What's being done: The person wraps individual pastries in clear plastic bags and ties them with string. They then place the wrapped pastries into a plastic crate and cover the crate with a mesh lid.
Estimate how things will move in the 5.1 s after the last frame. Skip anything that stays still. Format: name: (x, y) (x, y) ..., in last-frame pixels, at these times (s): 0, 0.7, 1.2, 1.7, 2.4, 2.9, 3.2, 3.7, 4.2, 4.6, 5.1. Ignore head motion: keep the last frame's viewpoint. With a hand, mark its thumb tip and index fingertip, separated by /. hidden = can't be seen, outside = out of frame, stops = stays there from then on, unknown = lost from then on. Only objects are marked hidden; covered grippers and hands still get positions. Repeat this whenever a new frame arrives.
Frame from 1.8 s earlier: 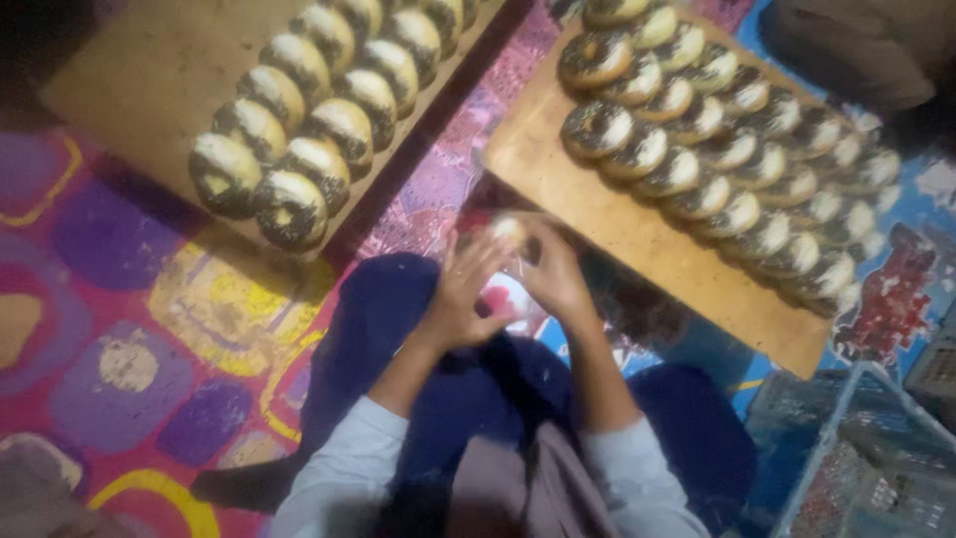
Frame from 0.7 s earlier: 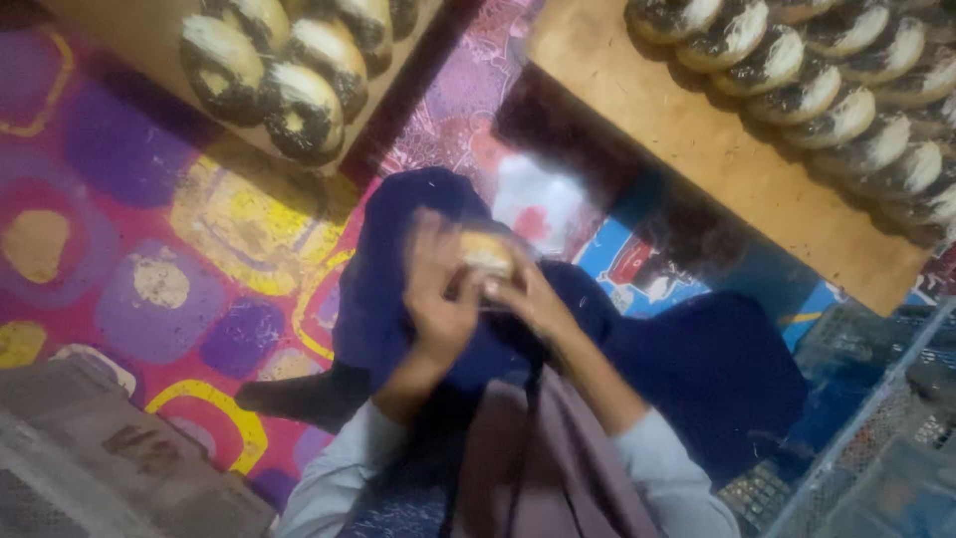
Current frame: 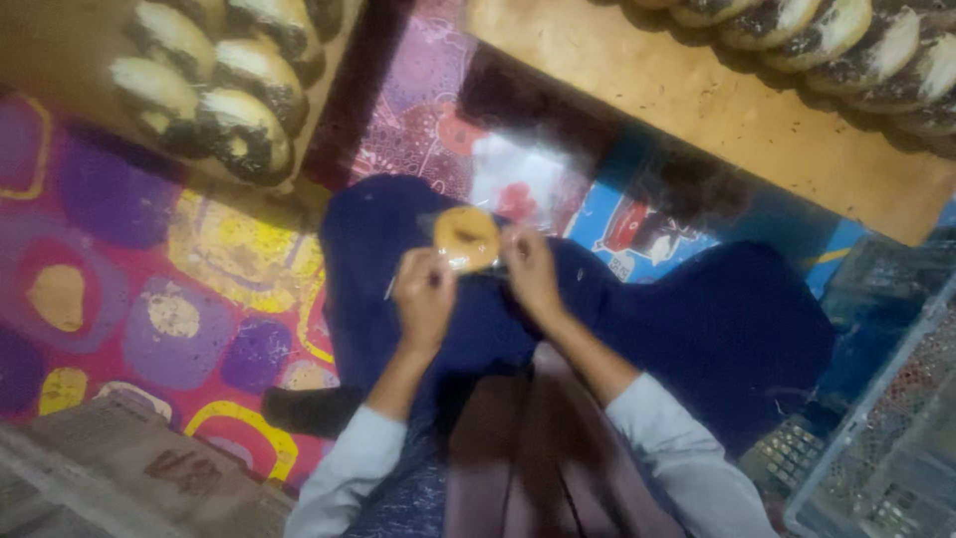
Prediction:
chocolate and cheese donut: (466, 239) (592, 233) (592, 233) (592, 233) (592, 233) (592, 233) (592, 233) (592, 233) (592, 233) hidden hidden
chocolate and cheese donut: outside outside outside outside (498, 80) (408, 268) (408, 273) (415, 272) (425, 268) (613, 218) (610, 232)
clear plastic bag with red logo: hidden (517, 180) (474, 195) (424, 70) (487, 66) (404, 252) (408, 261) (415, 275) (426, 271) (613, 219) hidden
left hand: (446, 261)/(446, 265) (521, 191)/(518, 184) (548, 140)/(550, 119) (383, 45)/(403, 36) (469, 93)/(477, 71) (381, 235)/(391, 226) (390, 249)/(392, 238) (349, 242)/(370, 226) (403, 285)/(400, 291) (499, 160)/(497, 149) (494, 144)/(473, 98)
right hand: (508, 234)/(507, 236) (530, 178)/(538, 173) (481, 205)/(480, 167) (551, 27)/outside (484, 121)/(525, 46) (424, 254)/(424, 238) (399, 246)/(378, 218) (440, 240)/(420, 236) (468, 267)/(467, 270) (633, 204)/(650, 202) (528, 169)/(538, 141)

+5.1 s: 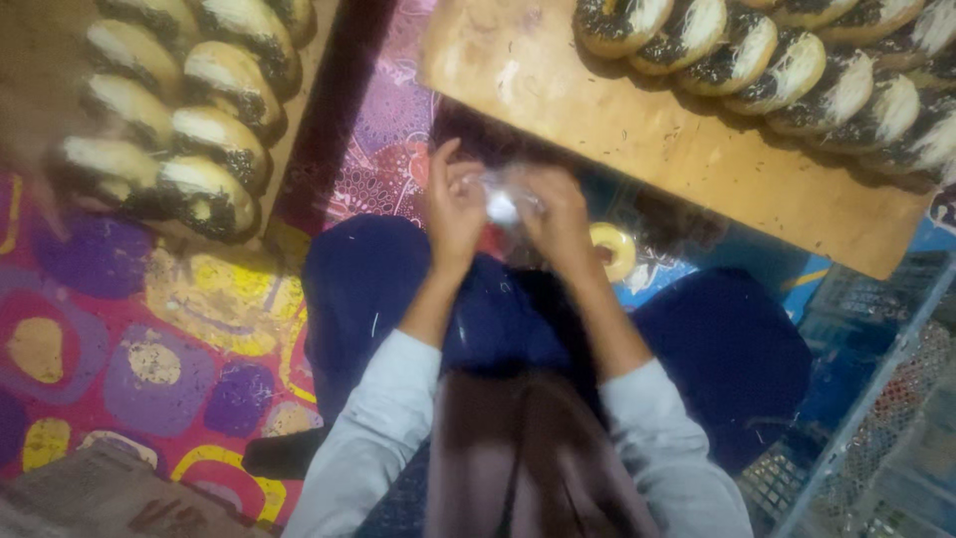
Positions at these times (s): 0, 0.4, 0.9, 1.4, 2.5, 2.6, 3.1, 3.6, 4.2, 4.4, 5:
chocolate and cheese donut: (621, 18) (621, 18) (602, 47) (491, 160) (364, 352) (359, 359) (368, 353) (433, 342) (578, 283) (609, 259) (628, 250)
clear plastic bag with red logo: (502, 205) (537, 160) (458, 95) (462, 117) (394, 303) (389, 314) (394, 323) (440, 329) (563, 274) (590, 251) (606, 245)
left hand: (479, 184)/(454, 138) (513, 179)/(488, 128) (402, 72)/(442, 66) (430, 117)/(484, 82) (366, 298)/(374, 288) (362, 296)/(371, 286) (364, 313)/(370, 297) (391, 300)/(407, 300) (545, 293)/(527, 263) (587, 258)/(575, 229) (600, 248)/(579, 229)
right hand: (515, 209)/(525, 180) (524, 200)/(531, 144) (579, 92)/(644, 18) (478, 189)/(532, 110) (407, 308)/(420, 279) (384, 330)/(385, 317) (425, 294)/(423, 258) (457, 280)/(446, 282) (586, 263)/(577, 263) (661, 255)/(659, 247) (690, 253)/(701, 237)

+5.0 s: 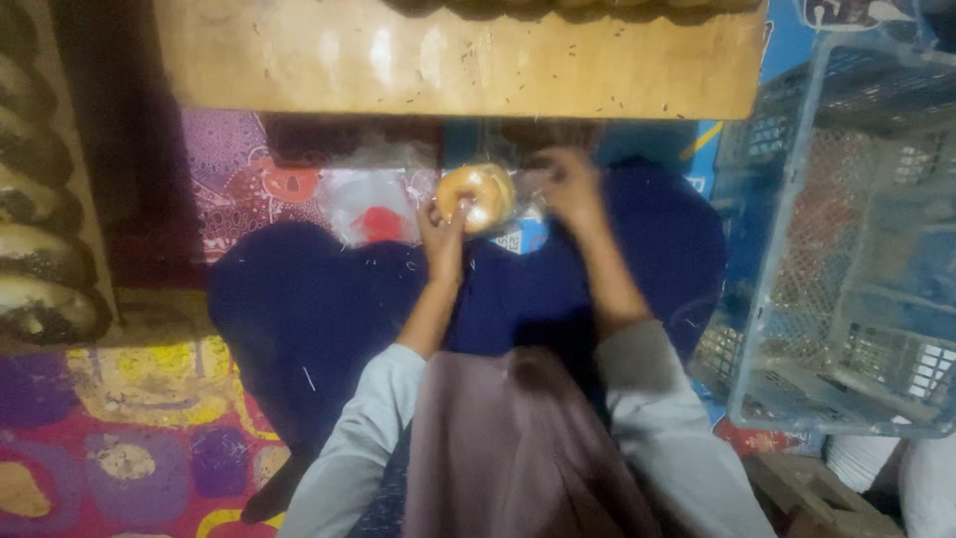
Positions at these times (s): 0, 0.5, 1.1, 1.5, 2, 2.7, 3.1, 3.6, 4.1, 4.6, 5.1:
chocolate and cheese donut: (500, 194) (500, 194) (683, 297) hidden hidden hidden hidden hidden hidden hidden hidden
chocolate and cheese donut: (471, 199) (469, 201) (710, 308) hidden hidden hidden hidden hidden hidden hidden hidden
chocolate and cheese donut: outside outside outside outside outside outside outside (258, 118) (231, 129) (211, 252) (180, 390)
clear plastic bag with red logo: (471, 199) (469, 201) (710, 308) hidden hidden hidden hidden hidden hidden hidden hidden
clear plastic bag with red logo: hidden hidden hidden hidden (344, 212) (295, 165) (263, 92) (200, 57) (228, 114) (235, 241) (213, 356)
left hand: (463, 204)/(441, 192) (465, 202)/(454, 191) (583, 310)/(578, 247) (338, 200)/(323, 175) (347, 237)/(324, 213) (254, 131)/(228, 86) (220, 64)/(215, 45) (177, 81)/(223, 28) (247, 116)/(280, 81) (299, 309)/(252, 271) (193, 338)/(201, 322)
right hand: (546, 176)/(550, 157) (551, 150)/(555, 153) (693, 299)/(711, 276) (730, 341)/(740, 346) (360, 208)/(363, 191) (310, 202)/(298, 163) (374, 32)/outside (256, 161)/(258, 57) (247, 169)/(207, 90) (274, 252)/(260, 202) (190, 366)/(178, 353)

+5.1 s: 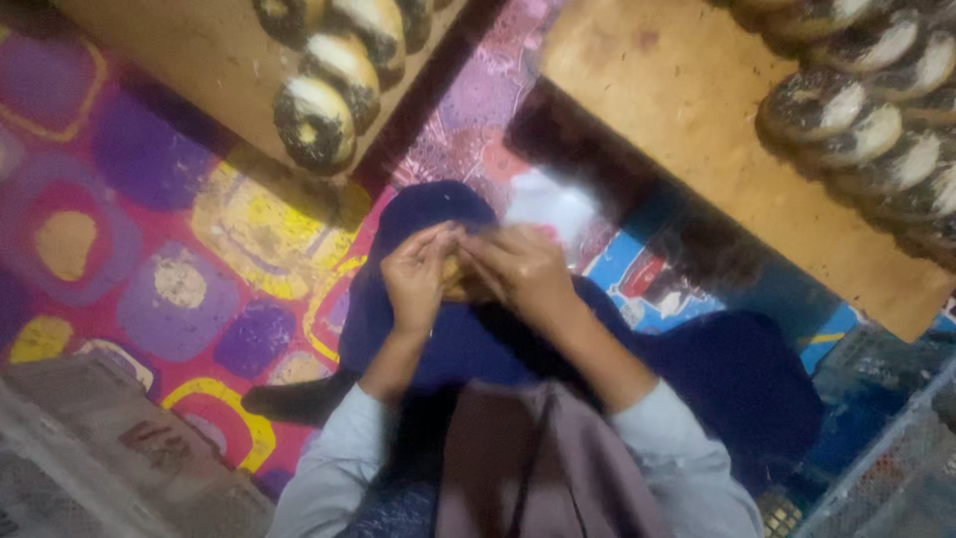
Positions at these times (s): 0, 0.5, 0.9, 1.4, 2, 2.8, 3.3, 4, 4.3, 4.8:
chocolate and cheese donut: (466, 275) (474, 233) (457, 253) (520, 239) (640, 265) stops
chocolate and cheese donut: (811, 105) (811, 105) (811, 105) (811, 105) (811, 105) (811, 105) (811, 105) (811, 105) (817, 151) (741, 117)
clear plastic bag with red logo: (466, 262) (474, 233) (456, 256) (519, 240) hidden hidden hidden hidden hidden hidden
clear plastic bag with red logo: hidden hidden hidden hidden (579, 195) (727, 189) (678, 98) (688, 88) (688, 88) (740, 105)
clear plastic bag with red logo: hidden hidden hidden hidden hidden (636, 229) (687, 280) (687, 280) hidden hidden
left hand: (445, 237)/(452, 228) (461, 253)/(446, 233) (411, 222)/(427, 224) (507, 260)/(504, 261) (589, 198)/(585, 162) (618, 254)/(627, 205) (649, 59)/(676, 66) (656, 48)/(684, 60) (641, 54)/(682, 59) (754, 167)/(677, 108)
right hand: (469, 261)/(469, 245) (491, 269)/(486, 230) (486, 229)/(474, 221) (550, 244)/(547, 245) (593, 187)/(589, 182) (683, 212)/(696, 187) (857, 101)/(880, 59) (790, 162)/(879, 88) (791, 170)/(867, 118) (708, 146)/(787, 104)

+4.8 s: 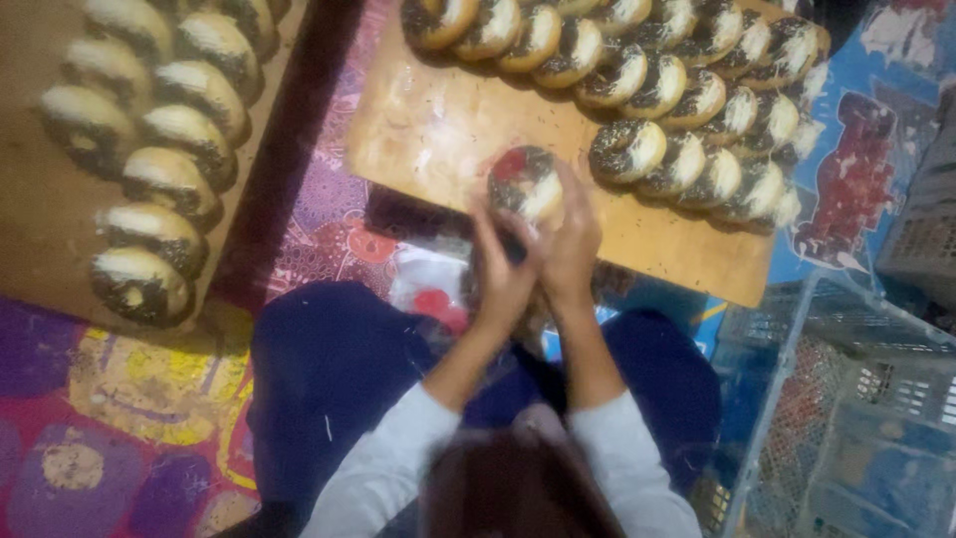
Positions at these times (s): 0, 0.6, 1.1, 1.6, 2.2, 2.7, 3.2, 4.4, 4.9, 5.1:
chocolate and cheese donut: (526, 185) (335, 387) (335, 370) (345, 370) (356, 349) (361, 361) (361, 367) (373, 374) (351, 360) (442, 334)
clear plastic bag with red logo: (520, 176) (332, 378) (331, 366) (342, 355) (356, 341) hidden hidden (369, 382) (349, 363) (440, 336)
left hand: (545, 229)/(474, 187) (296, 362)/(304, 351) (322, 361)/(325, 347) (325, 358)/(327, 346) (327, 362)/(332, 348) (337, 361)/(341, 348) (336, 355)/(337, 342) (308, 383)/(303, 363) (315, 390)/(320, 403) (410, 359)/(410, 360)
right hand: (508, 215)/(558, 166) (371, 325)/(362, 314) (340, 345)/(312, 317) (336, 355)/(313, 328) (370, 304)/(365, 274) (357, 349)/(340, 314) (354, 363)/(337, 334) (386, 385)/(380, 349) (396, 358)/(403, 363) (459, 316)/(461, 313)

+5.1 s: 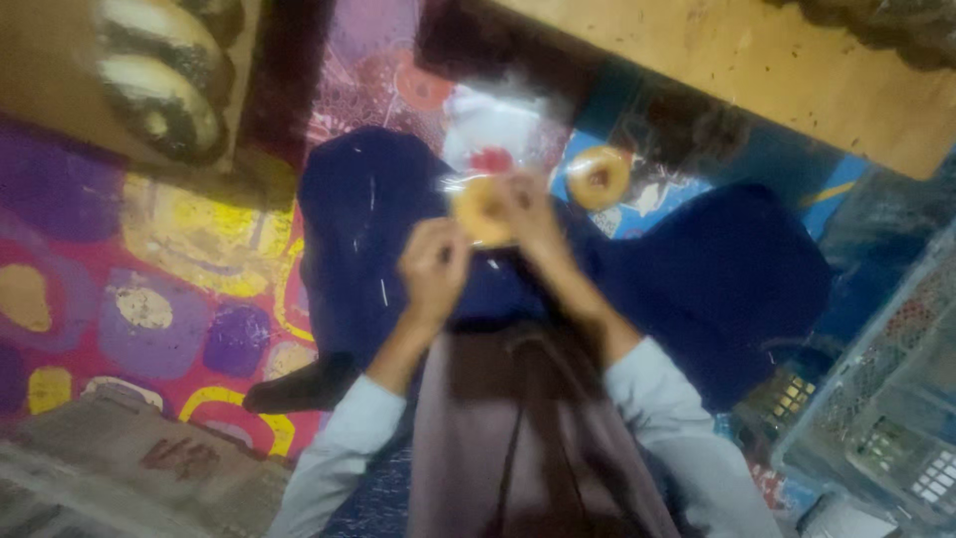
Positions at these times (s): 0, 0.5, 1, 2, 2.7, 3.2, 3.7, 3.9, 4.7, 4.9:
chocolate and cheese donut: (487, 209) (600, 182) stops
chocolate and cheese donut: outside outside outside outside (443, 192) (382, 239) (404, 212) (381, 229) (380, 168) (418, 219)
clear plastic bag with red logo: hidden (551, 221) (651, 151) outside (441, 191) (372, 228) (399, 213) (374, 224) (377, 168) (418, 219)
left hand: (456, 232)/(455, 233) (538, 219)/(542, 213) (643, 135)/(661, 113) outside (455, 217)/(431, 173) (364, 202)/(373, 190) (393, 230)/(395, 218) (285, 206)/(334, 174) (334, 219)/(348, 223) (380, 226)/(384, 243)
right hand: (507, 189)/(509, 187) (580, 203)/(592, 166) (660, 131)/(671, 82) (661, 35)/outside (474, 172)/(465, 166) (383, 230)/(353, 204) (423, 241)/(417, 185) (424, 214)/(409, 200) (437, 181)/(441, 189) (451, 203)/(462, 210)

